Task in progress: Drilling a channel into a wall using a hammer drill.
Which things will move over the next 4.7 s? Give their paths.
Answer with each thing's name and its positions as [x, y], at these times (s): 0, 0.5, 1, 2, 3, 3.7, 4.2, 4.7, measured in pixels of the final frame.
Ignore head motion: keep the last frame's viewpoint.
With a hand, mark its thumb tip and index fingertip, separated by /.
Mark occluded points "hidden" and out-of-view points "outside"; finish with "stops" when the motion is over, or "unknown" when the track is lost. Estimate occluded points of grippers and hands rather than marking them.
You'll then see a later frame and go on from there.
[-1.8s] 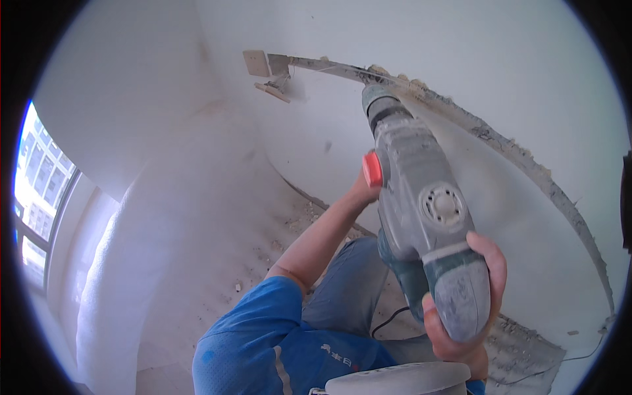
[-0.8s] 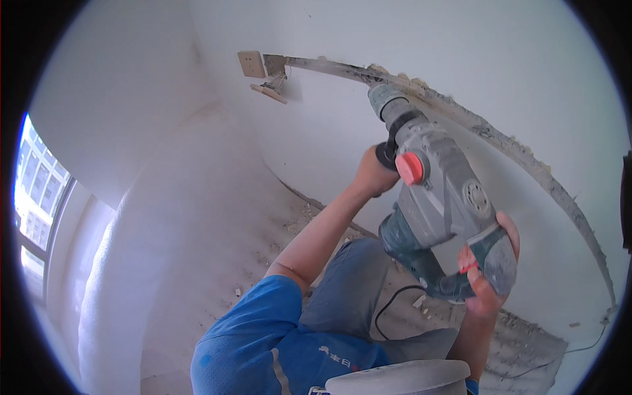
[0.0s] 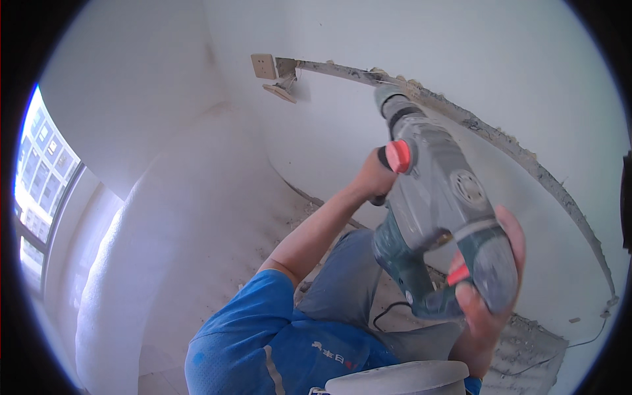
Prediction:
gray and green hammer drill: [434, 197] [465, 185] [454, 170] [455, 146] [429, 162] [422, 201] [424, 241] [447, 231]
left hand: [406, 168]/[401, 162] [430, 165]/[426, 170] [423, 167]/[420, 151] [404, 147]/[402, 154] [382, 152]/[382, 147] [395, 172]/[391, 168] [422, 205]/[427, 193] [423, 203]/[420, 191]
right hand: [461, 283]/[501, 212] [539, 253]/[541, 166] [530, 216]/[523, 143] [540, 165]/[519, 109] [491, 212]/[489, 140] [455, 279]/[489, 217] [407, 341]/[464, 303] [452, 316]/[486, 276]

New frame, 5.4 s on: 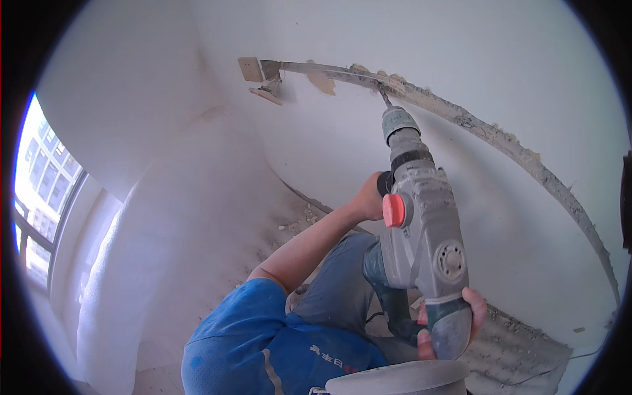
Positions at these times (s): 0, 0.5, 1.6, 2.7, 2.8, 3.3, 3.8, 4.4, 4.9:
gray and green hammer drill: [421, 232] [416, 223] [440, 241] [467, 226] [461, 225] [420, 209] [431, 252] [432, 230] [444, 219]
left hand: [404, 204]/[408, 186] [402, 197]/[403, 182] [423, 214]/[429, 196] [423, 196]/[421, 185] [421, 203]/[422, 185] [392, 191]/[396, 177] [420, 219]/[426, 200] [417, 199]/[422, 183] [418, 195]/[421, 175]
right hand: [422, 335]/[464, 293] [427, 322]/[470, 274] [420, 365]/[471, 321] [483, 350]/[527, 283] [482, 346]/[527, 274] [433, 317]/[472, 264] [415, 356]/[471, 316] [423, 348]/[477, 299] [450, 336]/[493, 278]

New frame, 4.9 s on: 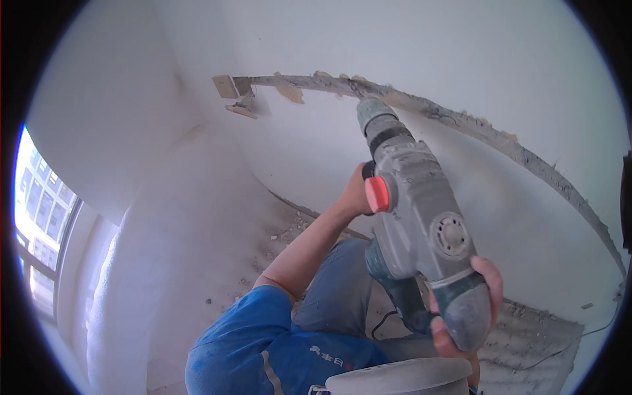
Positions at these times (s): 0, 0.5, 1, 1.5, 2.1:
gray and green hammer drill: [419, 214] [400, 221] [401, 218] [426, 204] [428, 196]
left hand: [393, 193]/[396, 172] [384, 196]/[387, 175] [380, 190]/[377, 177] [391, 176]/[384, 170] [395, 177]/[388, 171]
right hand: [433, 333]/[475, 270] [409, 337]/[448, 275] [418, 311]/[451, 258] [464, 280]/[484, 222] [475, 276]/[492, 209]

